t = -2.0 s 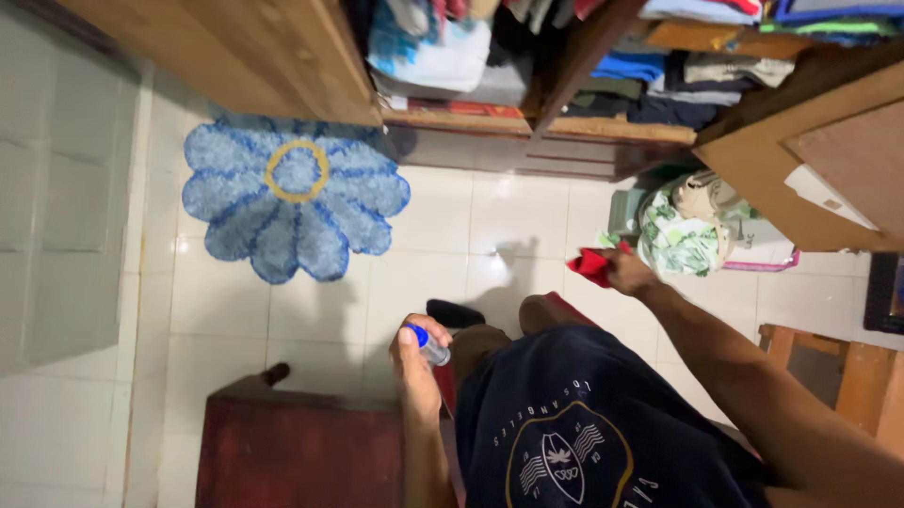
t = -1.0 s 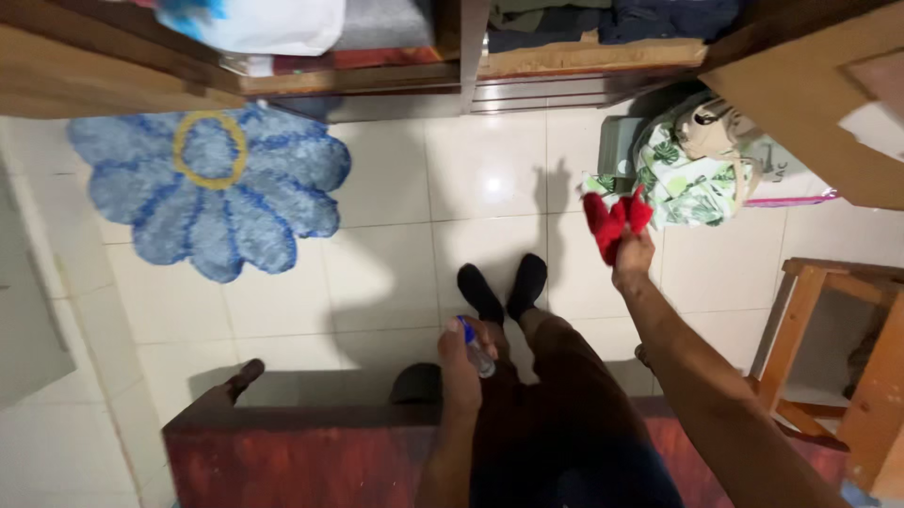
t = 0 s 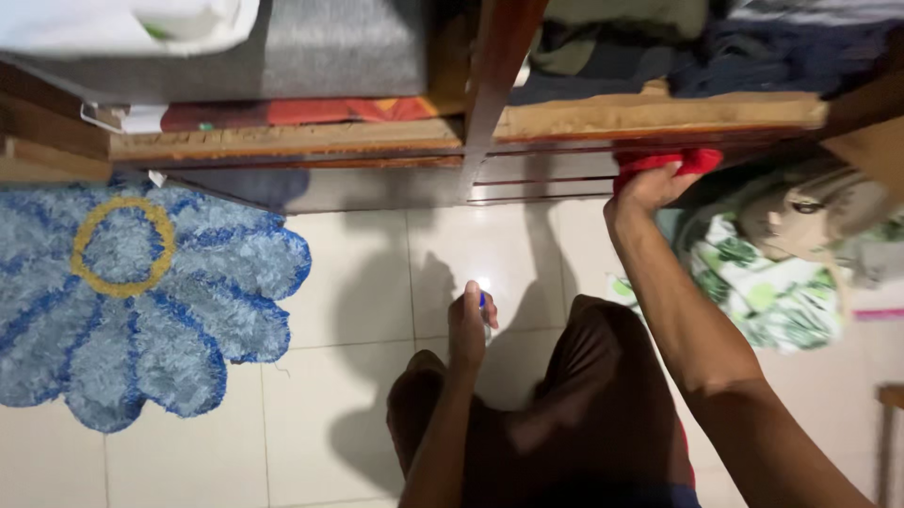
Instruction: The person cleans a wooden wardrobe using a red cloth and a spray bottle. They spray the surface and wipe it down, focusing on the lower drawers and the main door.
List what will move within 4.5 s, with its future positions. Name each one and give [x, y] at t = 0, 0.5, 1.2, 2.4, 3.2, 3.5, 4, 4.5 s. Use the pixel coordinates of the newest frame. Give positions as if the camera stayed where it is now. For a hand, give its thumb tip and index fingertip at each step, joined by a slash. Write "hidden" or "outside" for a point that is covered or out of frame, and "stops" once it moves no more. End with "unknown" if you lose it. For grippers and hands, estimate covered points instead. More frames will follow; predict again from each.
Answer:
red cloth: [667, 162] [665, 171] [655, 165] [629, 155] [631, 176] [568, 153] [710, 167] [718, 190]
small spray bottle with blue cap: [484, 310] [475, 300] [463, 287] [468, 291] stops
left hand: [468, 282]/[489, 313] [453, 267]/[461, 299] [452, 260]/[462, 288] [460, 264]/[468, 293] stops
right hand: [676, 159]/[705, 153] [629, 169]/[675, 169] [656, 184]/[679, 141] [615, 175]/[653, 141] [646, 187]/[674, 147] [570, 167]/[595, 136] [714, 180]/[768, 137] [740, 191]/[773, 165]

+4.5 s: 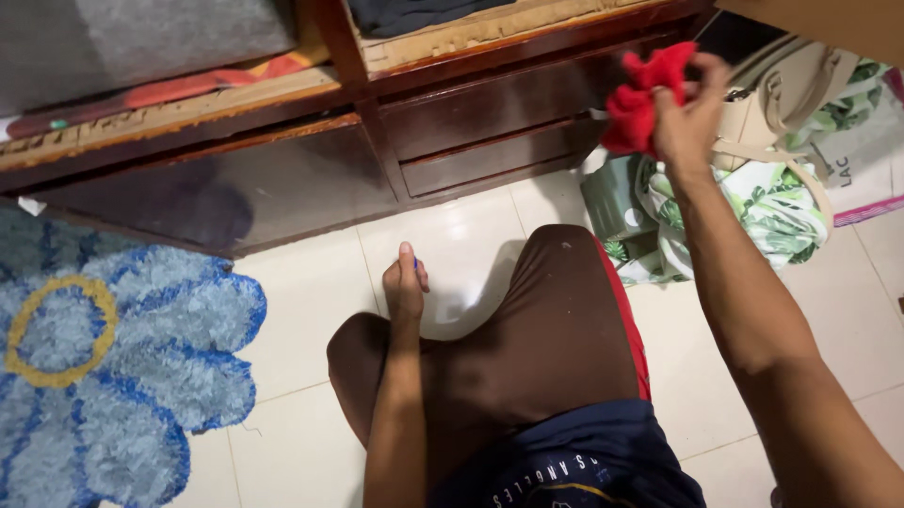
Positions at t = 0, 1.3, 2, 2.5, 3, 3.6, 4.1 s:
red cloth: [644, 99] [587, 73] [515, 90] [621, 77] [520, 150] [550, 140] [399, 179]
left hand: [401, 244]/[421, 275] [402, 246]/[420, 282] [411, 242]/[428, 275] [406, 248]/[426, 279] [414, 252]/[435, 280] [435, 248]/[450, 282] [415, 252]/[436, 282]
right hand: [665, 92]/[688, 55] [597, 85]/[598, 54] [523, 105]/[539, 60] [622, 89]/[667, 40] [526, 160]/[544, 130] [547, 142]/[573, 119] [398, 189]/[411, 160]

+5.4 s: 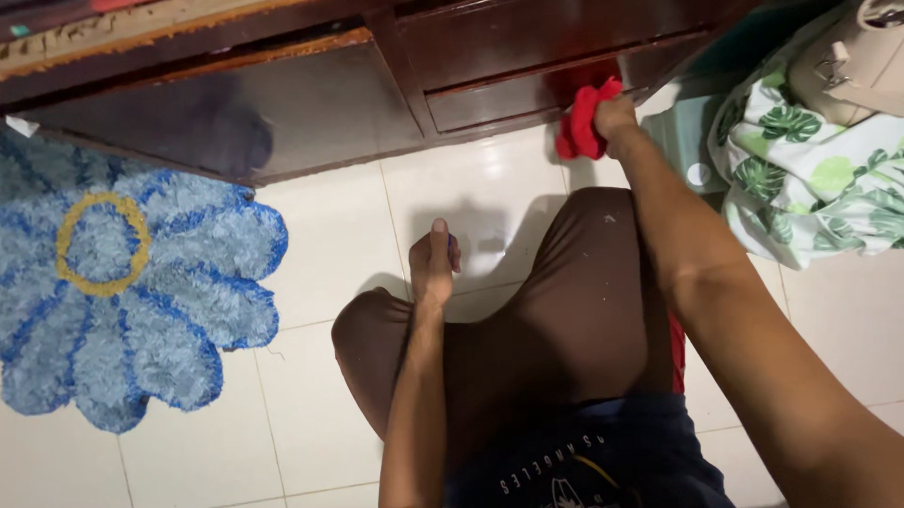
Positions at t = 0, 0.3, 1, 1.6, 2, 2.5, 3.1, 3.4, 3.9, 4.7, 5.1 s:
red cloth: [583, 121] [585, 138] [338, 84] [299, 88] [316, 93] [338, 82] [305, 226] [185, 157] [262, 174] [283, 128] [240, 92]
small spray bottle with blue cap: [452, 247] hidden hidden [399, 248] hidden hidden hidden hidden hidden hidden [325, 302]
small dark wooden cabinet door: [240, 110] [240, 110] [240, 110] [240, 110] [240, 110] [241, 120] [238, 198] [298, 176] [244, 176] [250, 116] [284, 118]
left hand: [437, 222]/[453, 257] [429, 234]/[449, 270] [428, 214]/[451, 244] [397, 225]/[424, 257] [305, 266]/[353, 272] [256, 301]/[298, 305] [279, 307]/[319, 309] [294, 310]/[329, 309] [285, 319]/[326, 317] [294, 301]/[332, 302] [294, 301]/[334, 299]
right hand: [608, 105]/[608, 95] [579, 120]/[588, 112] [365, 103]/[326, 38] [339, 99]/[284, 54] [327, 83]/[318, 43] [329, 68]/[313, 11] [261, 215]/[230, 174] [111, 146]/[115, 105] [263, 171]/[257, 138] [310, 125]/[274, 134] [264, 96]/[209, 98]

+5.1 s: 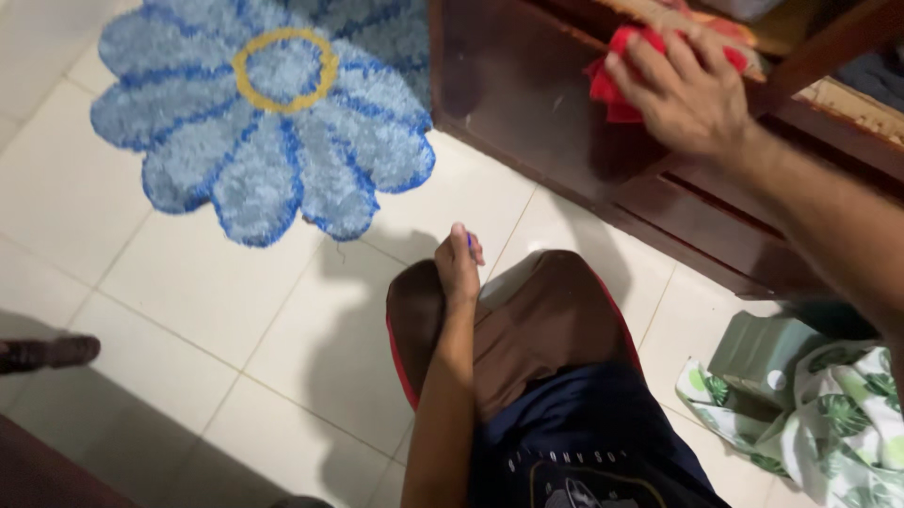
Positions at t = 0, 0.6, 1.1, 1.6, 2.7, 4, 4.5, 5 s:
red cloth: [629, 73] [539, 45] [662, 182] [661, 192] [599, 240] hidden hidden outside
left hand: [454, 225]/[474, 248] [470, 230]/[490, 255] [465, 227]/[482, 250] [452, 220]/[472, 246] [476, 228]/[484, 251] [444, 212]/[467, 236] [444, 206]/[469, 232] [446, 207]/[469, 228]
right hand: [636, 88]/[609, 60] [513, 91]/[488, 63] [655, 218]/[654, 198] [655, 224]/[631, 209] [625, 233]/[606, 226] unknown

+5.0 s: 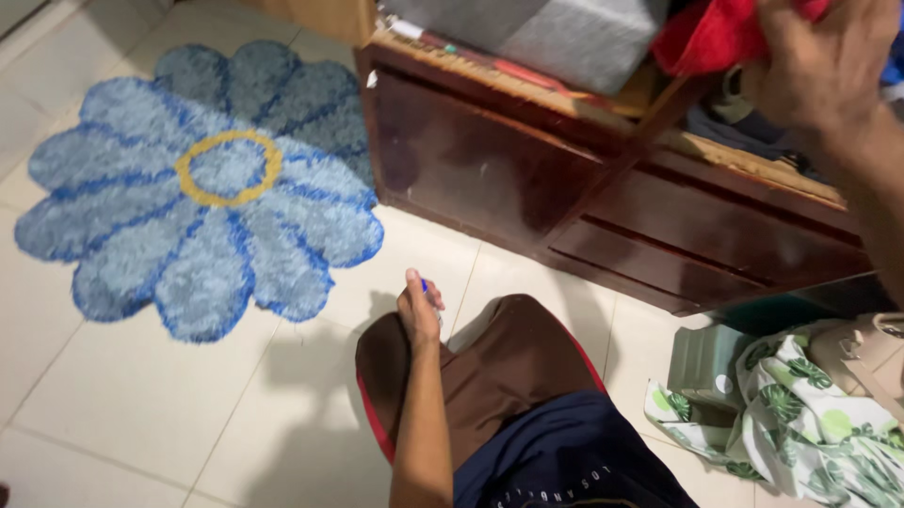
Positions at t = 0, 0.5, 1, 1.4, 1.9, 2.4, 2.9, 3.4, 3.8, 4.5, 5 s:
red cloth: [713, 34] [504, 168] [598, 231] [702, 222] [668, 205] [657, 201] [683, 211] [678, 153] [677, 153] [681, 149] [682, 145]
small spray bottle with blue cap: [428, 294] [432, 296] [432, 305] [419, 296] [485, 303] [518, 312] [526, 316] [437, 271] [299, 137] [245, 56] [293, 153]
tall wooden wardrobe door: [318, 17] [318, 17] [318, 17] [318, 17] [318, 17] [318, 17] [318, 17] [318, 17] [318, 17] outside outside
left hand: [407, 275]/[431, 292] [412, 277]/[438, 298] [411, 288]/[436, 310] [402, 278]/[422, 298] [479, 281]/[482, 312] [514, 290]/[518, 317] [522, 288]/[523, 322] [415, 232]/[439, 264] [243, 104]/[299, 100] [190, 1]/[241, 18] [244, 100]/[274, 111]
right hand: [753, 36]/[761, 27] [511, 170]/[487, 160] [609, 242]/[571, 237] [710, 220]/[713, 194] [688, 205]/[678, 180] [661, 207]/[671, 178] [693, 203]/[695, 181] [665, 174]/[692, 143] [683, 165]/[694, 151] [677, 159]/[698, 134] [679, 155]/[701, 133]

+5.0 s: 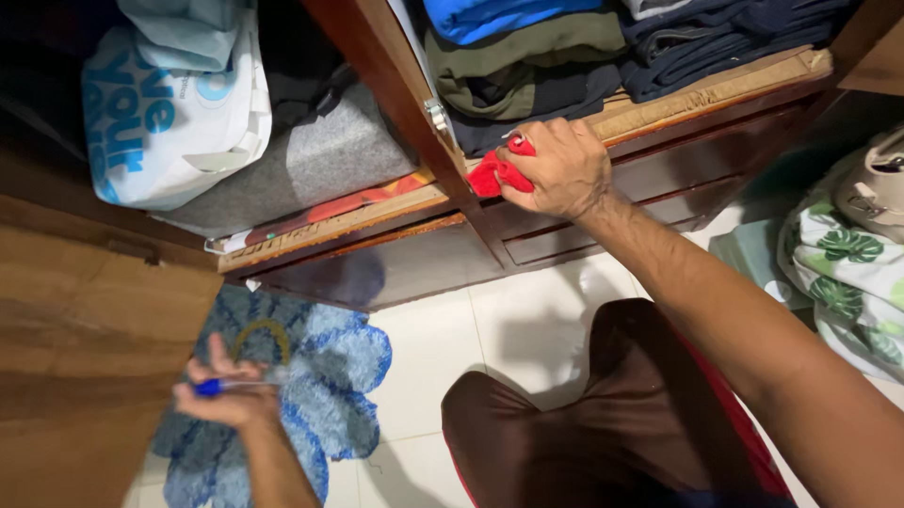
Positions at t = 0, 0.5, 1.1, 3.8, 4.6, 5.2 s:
red cloth: [499, 172] [502, 172] [508, 170] [196, 149] [219, 209] [80, 215]
small spray bottle with blue cap: [240, 384] [498, 389] [297, 246] [292, 370] [222, 367] [183, 313]
tall wooden wardrobe door: [92, 360] outside hidden outside stops
left hand: [175, 388]/[208, 366] [498, 402]/[486, 339] [340, 196]/[337, 236] [184, 316]/[260, 325] [104, 316]/[183, 324] [80, 290]/[162, 291]
right hand: [505, 179]/[504, 153] [508, 180]/[502, 153] [514, 178]/[509, 152] [228, 129]/[208, 122] [239, 247]/[217, 256] [135, 229]/[84, 244]

